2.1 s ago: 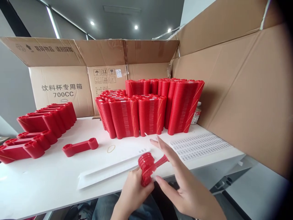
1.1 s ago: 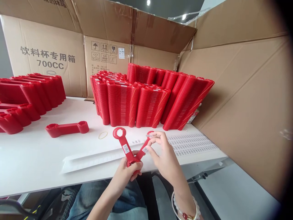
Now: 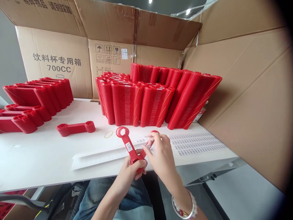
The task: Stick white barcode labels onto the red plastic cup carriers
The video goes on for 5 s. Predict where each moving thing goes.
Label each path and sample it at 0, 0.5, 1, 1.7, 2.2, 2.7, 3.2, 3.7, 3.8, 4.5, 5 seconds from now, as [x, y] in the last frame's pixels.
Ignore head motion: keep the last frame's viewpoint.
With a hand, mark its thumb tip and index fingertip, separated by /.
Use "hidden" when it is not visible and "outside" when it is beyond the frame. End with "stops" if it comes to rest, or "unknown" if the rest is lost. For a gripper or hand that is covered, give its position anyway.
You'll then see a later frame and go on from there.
bunch of red plastic cup carriers: [132, 151] [127, 153] [128, 154] [133, 158] [124, 150] [127, 151] [126, 151] [124, 151] [122, 151] [129, 159] [112, 141]
white barcode label: [148, 147] [144, 145] [138, 144] hidden hidden hidden hidden hidden hidden hidden hidden
left hand: [146, 160]/[149, 157] [143, 160]/[145, 155] [145, 159]/[143, 154] [145, 169]/[143, 162] [140, 164]/[141, 156] [142, 165]/[141, 162] [142, 166]/[142, 159] [141, 166]/[142, 158] [141, 167]/[142, 158] [141, 177]/[138, 171] [130, 148]/[131, 147]
right hand: [147, 144]/[146, 137] [151, 132]/[159, 119] [145, 139]/[152, 126] [143, 153]/[149, 133] [145, 145]/[147, 149] [146, 146]/[148, 151] [146, 146]/[148, 151] [143, 143]/[149, 127] [148, 139]/[151, 128] [149, 149]/[148, 129] [159, 135]/[156, 126]

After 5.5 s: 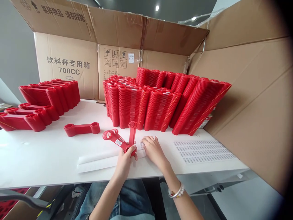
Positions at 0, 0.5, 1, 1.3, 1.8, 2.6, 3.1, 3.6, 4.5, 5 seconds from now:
bunch of red plastic cup carriers: [122, 143] [122, 142] [123, 143] [132, 145] [134, 148] [135, 150] [135, 150] [133, 148] [133, 149] [139, 153]
white barcode label: hidden hidden [156, 136] [151, 144] [148, 151] [148, 154] [148, 154] [148, 148] [144, 148] hidden
white barcode label: hidden [144, 126] [162, 121] [159, 126] [161, 126] [163, 126] [162, 125] [155, 122] [164, 125] [150, 127]
left hand: [136, 144]/[135, 149] [136, 144]/[137, 144] [137, 146]/[138, 145] [143, 157]/[143, 153] [143, 165]/[147, 160] [146, 169]/[144, 167] [146, 169]/[144, 167] [145, 165]/[142, 163] [146, 167]/[141, 166] [147, 173]/[144, 168]
right hand: [144, 144]/[140, 145] [149, 140]/[143, 128] [157, 134]/[161, 124] [152, 142]/[160, 127] [150, 145]/[160, 126] [150, 148]/[162, 126] [151, 148]/[161, 127] [145, 145]/[153, 125] [156, 140]/[163, 127] [145, 146]/[149, 128]

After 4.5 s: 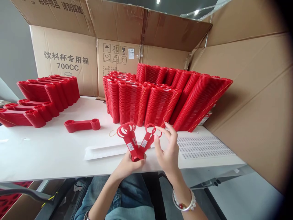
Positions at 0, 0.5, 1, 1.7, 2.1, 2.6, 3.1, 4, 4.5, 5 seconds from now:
bunch of red plastic cup carriers: [133, 145] [139, 148] [140, 150] [134, 144] [134, 144] [133, 144] [134, 144] [131, 144] [134, 145] [143, 166]
white barcode label: [164, 121] [150, 123] [156, 124] [148, 144] [147, 144] [147, 145] [147, 144] [146, 144] [148, 146] hidden
left hand: [146, 162]/[141, 161] [147, 167]/[144, 162] [147, 171]/[143, 165] [142, 158]/[144, 152] [143, 158]/[144, 152] [143, 158]/[143, 154] [143, 158]/[142, 154] [143, 160]/[141, 156] [145, 163]/[144, 158] [129, 197]/[151, 198]
right hand: [156, 135]/[163, 122] [146, 142]/[150, 124] [147, 138]/[156, 123] [151, 139]/[152, 145] [151, 140]/[152, 145] [151, 140]/[153, 146] [152, 140]/[153, 145] [150, 133]/[150, 129] [151, 134]/[155, 128] [151, 138]/[147, 130]

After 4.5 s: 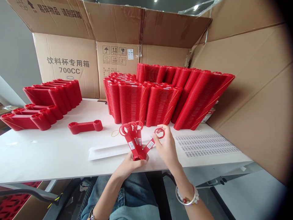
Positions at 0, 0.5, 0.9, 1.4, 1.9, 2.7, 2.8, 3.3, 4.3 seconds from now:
bunch of red plastic cup carriers: [136, 145] [144, 165] [145, 168] [150, 170] [150, 159] [93, 153] [89, 153] [89, 163] [102, 140]
left hand: [148, 162]/[146, 157] [132, 195]/[154, 197] [127, 201]/[148, 208] [136, 199]/[155, 199] [143, 180]/[150, 170] [77, 159]/[82, 146] [74, 161]/[77, 146] [79, 167]/[81, 150] [96, 139]/[99, 140]
right hand: [152, 133]/[156, 128] [152, 137]/[148, 129] [146, 140]/[144, 136] [149, 140]/[147, 141] [163, 137]/[156, 137] [113, 162]/[111, 135] [107, 160]/[104, 137] [113, 176]/[103, 156] [98, 141]/[99, 136]

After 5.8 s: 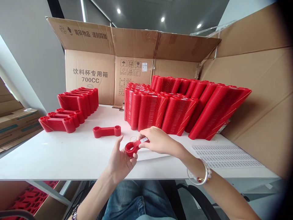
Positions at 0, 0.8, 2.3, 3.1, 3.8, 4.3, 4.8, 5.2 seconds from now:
bunch of red plastic cup carriers: [141, 143] [142, 144] [136, 134] [105, 121] [104, 122] [107, 121] [102, 117] [88, 123]
left hand: [125, 136]/[134, 141] [128, 138]/[134, 145] [123, 137]/[125, 136] [96, 130]/[105, 125] [94, 122]/[96, 123] [104, 118]/[99, 121] [97, 122]/[92, 120] [87, 127]/[82, 129]
right hand: [139, 145]/[139, 143] [142, 146]/[141, 145] [152, 121]/[150, 120] [129, 144]/[131, 142] [114, 105]/[111, 105] [115, 111]/[115, 111] [108, 108]/[108, 109] [118, 120]/[118, 115]

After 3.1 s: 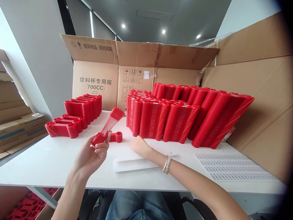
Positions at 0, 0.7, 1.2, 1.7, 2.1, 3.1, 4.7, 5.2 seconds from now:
bunch of red plastic cup carriers: [108, 127] [106, 128] [110, 127] [105, 123] [91, 128] [86, 142] stops
long white label backing strip: [144, 164] [144, 164] [144, 164] [144, 164] [144, 164] [153, 161] [156, 170] [156, 170]
left hand: [98, 135]/[107, 130] [97, 128]/[98, 129] [106, 123]/[102, 127] [100, 127]/[95, 125] [89, 132]/[85, 134] [133, 172]/[132, 160] [139, 145]/[137, 131] [107, 136]/[108, 135]
right hand: [131, 151]/[132, 149] [116, 112]/[114, 111] [117, 117]/[118, 117] [111, 114]/[111, 115] [120, 126]/[120, 121] [163, 147]/[162, 145] unknown

